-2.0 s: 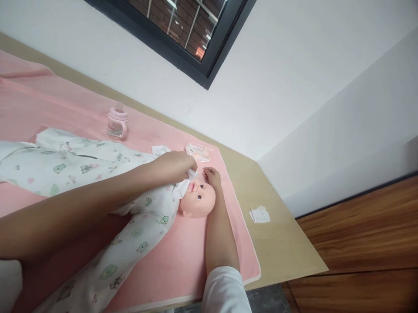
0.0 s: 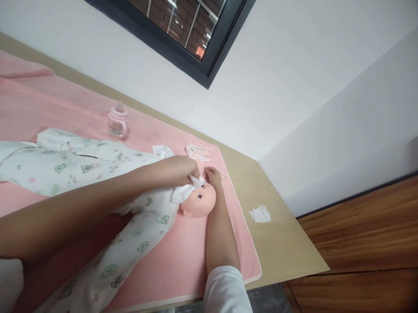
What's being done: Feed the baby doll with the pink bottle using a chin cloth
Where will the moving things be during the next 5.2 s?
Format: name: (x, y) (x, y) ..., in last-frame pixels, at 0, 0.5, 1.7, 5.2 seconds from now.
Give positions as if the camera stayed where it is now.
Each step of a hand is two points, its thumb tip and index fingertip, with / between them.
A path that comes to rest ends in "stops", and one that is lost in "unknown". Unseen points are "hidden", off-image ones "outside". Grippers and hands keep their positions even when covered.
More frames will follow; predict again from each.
white chin cloth: hidden (189, 186) (196, 157) (200, 151)
right hand: (206, 170)/(205, 168) (206, 170)/(205, 168) (212, 154)/(211, 151) (222, 163)/(220, 159)

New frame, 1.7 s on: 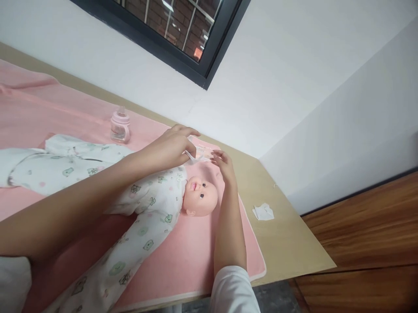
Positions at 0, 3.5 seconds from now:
right hand: (213, 154)/(212, 151) (223, 163)/(221, 159)

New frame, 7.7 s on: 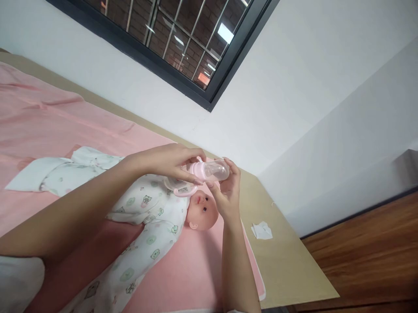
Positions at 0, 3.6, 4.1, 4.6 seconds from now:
pink baby bottle with handles: (191, 177) (223, 187) stops
clear plastic bottle cap: (219, 170) (231, 179) stops
left hand: (202, 182)/(201, 166) outside outside outside
right hand: (208, 181)/(223, 158) (234, 197)/(236, 192) (221, 201)/(216, 199) unknown

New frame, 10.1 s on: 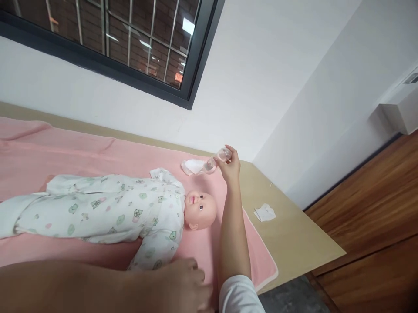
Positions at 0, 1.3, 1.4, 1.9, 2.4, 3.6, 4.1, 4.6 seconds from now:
pink baby bottle with handles: (214, 163) (159, 174) (159, 174) (156, 177) (154, 177) hidden (124, 152) (127, 156)
clear plastic bottle cap: (224, 155) (177, 168) (177, 169) (176, 175) (174, 177) (213, 179) (211, 185) (211, 185)
left hand: (203, 301)/(204, 293) (159, 180)/(171, 163) (158, 179)/(170, 164) (154, 181)/(167, 172) (150, 181)/(165, 174) unknown
right hand: (216, 157)/(225, 146) (158, 177)/(165, 155) (158, 177)/(165, 156) (154, 186)/(160, 164) (156, 187)/(160, 165) (212, 181)/(216, 171) (211, 178)/(216, 178) (213, 177)/(216, 179)

